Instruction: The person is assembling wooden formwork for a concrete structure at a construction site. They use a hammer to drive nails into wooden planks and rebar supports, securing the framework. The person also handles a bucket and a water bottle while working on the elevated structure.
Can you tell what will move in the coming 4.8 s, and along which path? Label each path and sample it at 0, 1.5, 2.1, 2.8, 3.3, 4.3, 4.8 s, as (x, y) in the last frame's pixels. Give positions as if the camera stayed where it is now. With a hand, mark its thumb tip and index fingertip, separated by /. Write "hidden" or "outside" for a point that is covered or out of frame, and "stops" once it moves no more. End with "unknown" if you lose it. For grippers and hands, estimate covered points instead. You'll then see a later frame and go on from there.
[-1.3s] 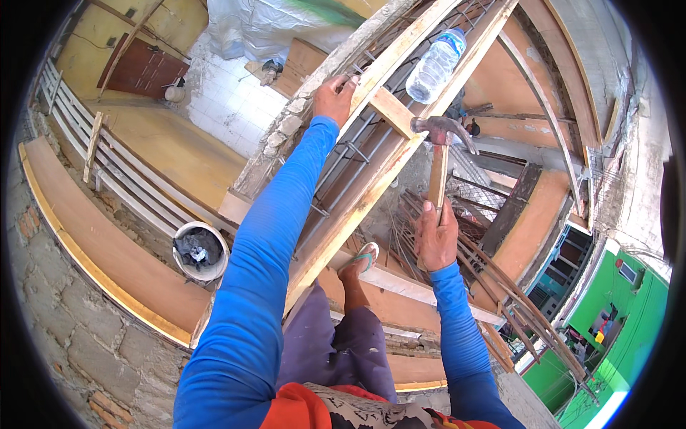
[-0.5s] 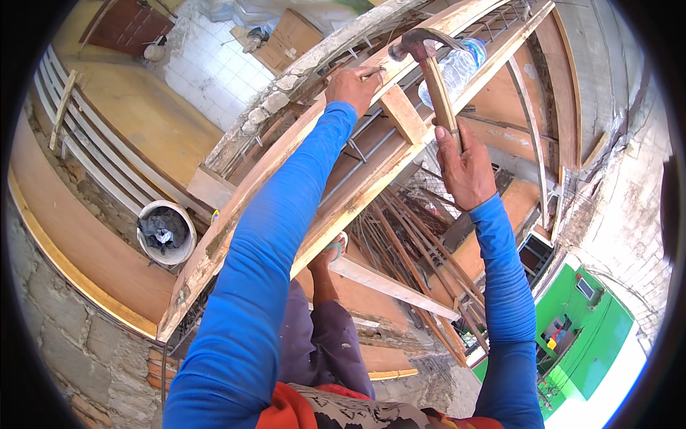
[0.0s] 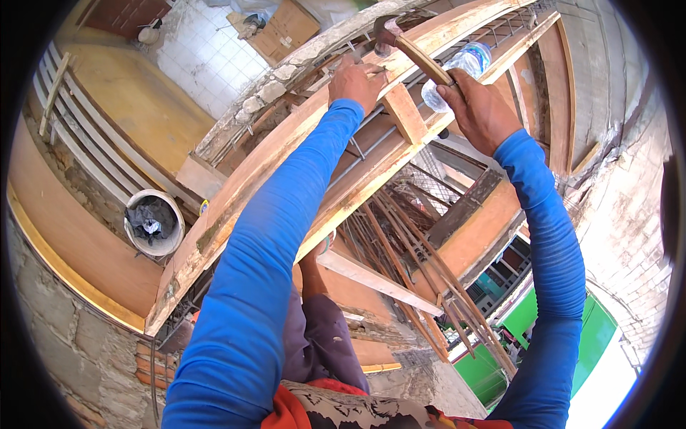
claw hammer with wooden handle: (418, 57) (410, 54) (451, 11) (455, 14) (506, 132) (397, 295) (389, 295)
left hand: (390, 75)/(379, 69) (365, 71)/(356, 62) (358, 71)/(355, 62) (360, 70)/(355, 60) (364, 77)/(356, 60) (290, 161)/(281, 123) (308, 238)/(318, 215)
right hand: (443, 90)/(454, 87) (438, 66)/(449, 67) (447, 44)/(458, 35) (452, 46)/(461, 35) (488, 191)/(500, 175) (389, 320)/(392, 314) (383, 316)/(384, 313)

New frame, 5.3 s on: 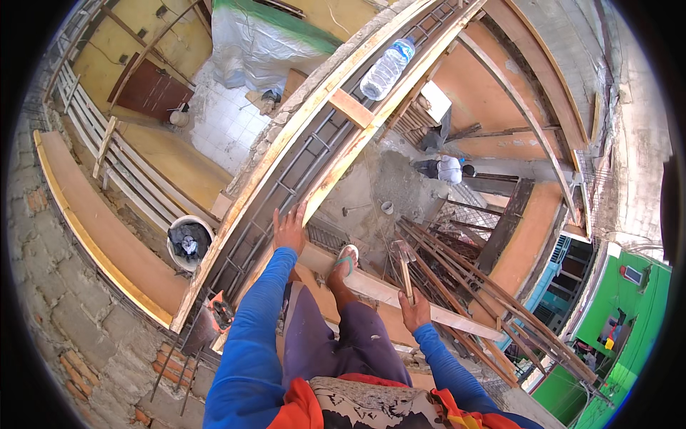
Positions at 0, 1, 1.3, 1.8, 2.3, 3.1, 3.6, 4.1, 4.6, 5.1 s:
claw hammer with wooden handle: (405, 270) (359, 262) (365, 250) (384, 229) (385, 252) (380, 258) (379, 262) (375, 266) (378, 266) (364, 251)
left hand: (302, 226)/(302, 201) (283, 338)/(279, 333) (281, 334)/(279, 329) (265, 336)/(262, 330) (238, 299)/(240, 291) (217, 265)/(218, 259) (217, 265)/(220, 261) (214, 260)/(218, 257) (210, 258)/(213, 255) (207, 279)/(210, 276)
right hand: (399, 296)/(403, 294) (373, 286)/(383, 270) (379, 269)/(389, 254) (385, 250)/(398, 242) (391, 270)/(401, 261) (382, 280)/(392, 273) (383, 278)/(392, 275) (382, 279)/(387, 282) (380, 282)/(379, 293) (369, 269)/(373, 272)

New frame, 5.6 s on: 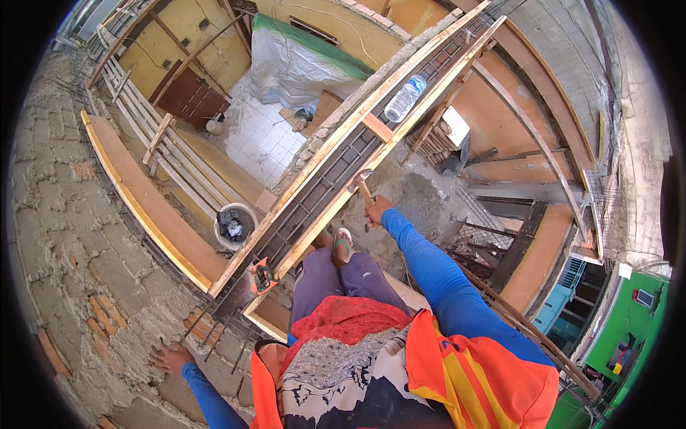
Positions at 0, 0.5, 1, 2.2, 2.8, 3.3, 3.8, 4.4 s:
claw hammer with wooden handle: (364, 192) (366, 192) (365, 189) (367, 185) (364, 187) (370, 183) (369, 190) (232, 211)
left hand: (172, 340)/(159, 340) (184, 378)/(160, 376) (185, 380)/(161, 378) (185, 373)/(159, 372) (186, 374)/(159, 374) (186, 368)/(158, 369) (188, 374)/(161, 376) (189, 376)/(166, 382)
right hand: (367, 206)/(370, 206) (370, 209)/(373, 212) (368, 205)/(373, 209) (374, 201)/(379, 204) (368, 200)/(371, 208) (371, 192)/(371, 194) (374, 205)/(378, 205) (241, 207)/(242, 201)

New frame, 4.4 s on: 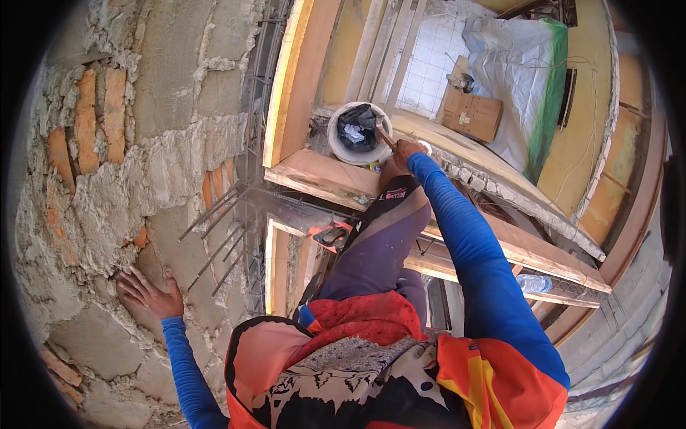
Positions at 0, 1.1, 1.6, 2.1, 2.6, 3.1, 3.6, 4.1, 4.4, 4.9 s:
claw hammer with wooden handle: (386, 137) (348, 151) stops
thin tie wire: hidden hidden hidden hidden hidden hidden (558, 273) (543, 256) (510, 266) (363, 229)
left hand: (165, 270)/(129, 265) (167, 278)/(133, 275) (193, 252)/(153, 250) (331, 225)/(323, 225) (376, 270)/(362, 262) (440, 274)/(431, 251) (514, 333)/(512, 293) (502, 341)/(491, 296) (444, 297)/(442, 278) (261, 243)/(298, 239)
right hand: (398, 154)/(404, 147) (367, 179)/(370, 177) (353, 194)/(351, 198) (401, 194)/(391, 195) (556, 183)/(548, 166) (630, 226)/(626, 204) (612, 212)/(612, 181) (596, 191)/(575, 179) (568, 253)/(551, 244) (435, 260)/(429, 247)

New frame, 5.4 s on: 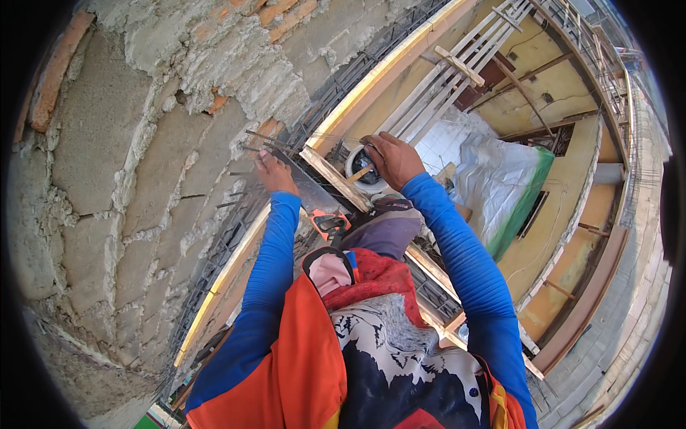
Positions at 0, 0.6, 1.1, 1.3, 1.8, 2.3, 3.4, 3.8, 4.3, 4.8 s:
left hand: (261, 150)/(270, 153) (277, 153)/(273, 157) (286, 133)/(288, 134) (314, 137)/(315, 141) (370, 196)/(370, 186) (428, 182)/(424, 178) (447, 175)/(444, 171) (468, 149)/(464, 146) (463, 135)/(460, 132) (443, 84)/(440, 83)
right hand: (369, 150)/(368, 142) (432, 177)/(436, 160) (447, 314)/(451, 312) (420, 309)/(422, 307) (414, 316)/(414, 316) (353, 289)/(349, 295) (339, 291)/(335, 292) (331, 309)/(328, 313) (390, 348)/(387, 358) (397, 312)/(394, 321)

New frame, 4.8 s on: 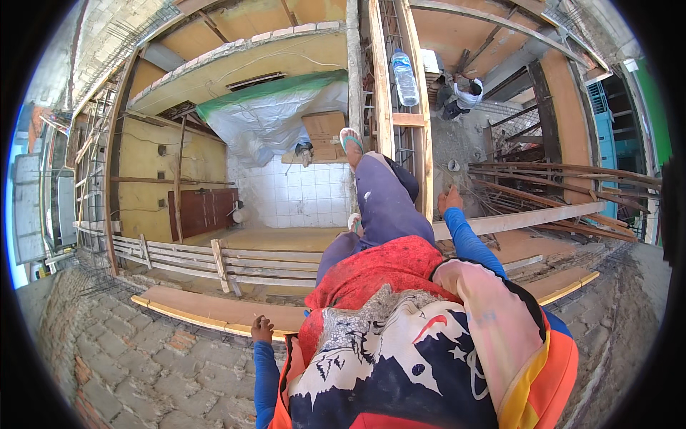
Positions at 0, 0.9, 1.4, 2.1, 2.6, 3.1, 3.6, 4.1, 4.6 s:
left hand: (264, 316)/(264, 314) (209, 237)/(208, 240) (301, 77)/(300, 78) (384, 56)/(362, 48) (384, 56)/(366, 49) (385, 55)/(365, 56) (348, 18)/(343, 22) outside outside
right hand: (442, 193)/(451, 185) (412, 80)/(425, 77) (414, 59)/(428, 69) (413, 63)/(422, 70) (414, 66)/(425, 77) (412, 32)/(417, 44) (411, 35)/(417, 48) (408, 38)/(413, 48) (408, 33)/(410, 43)

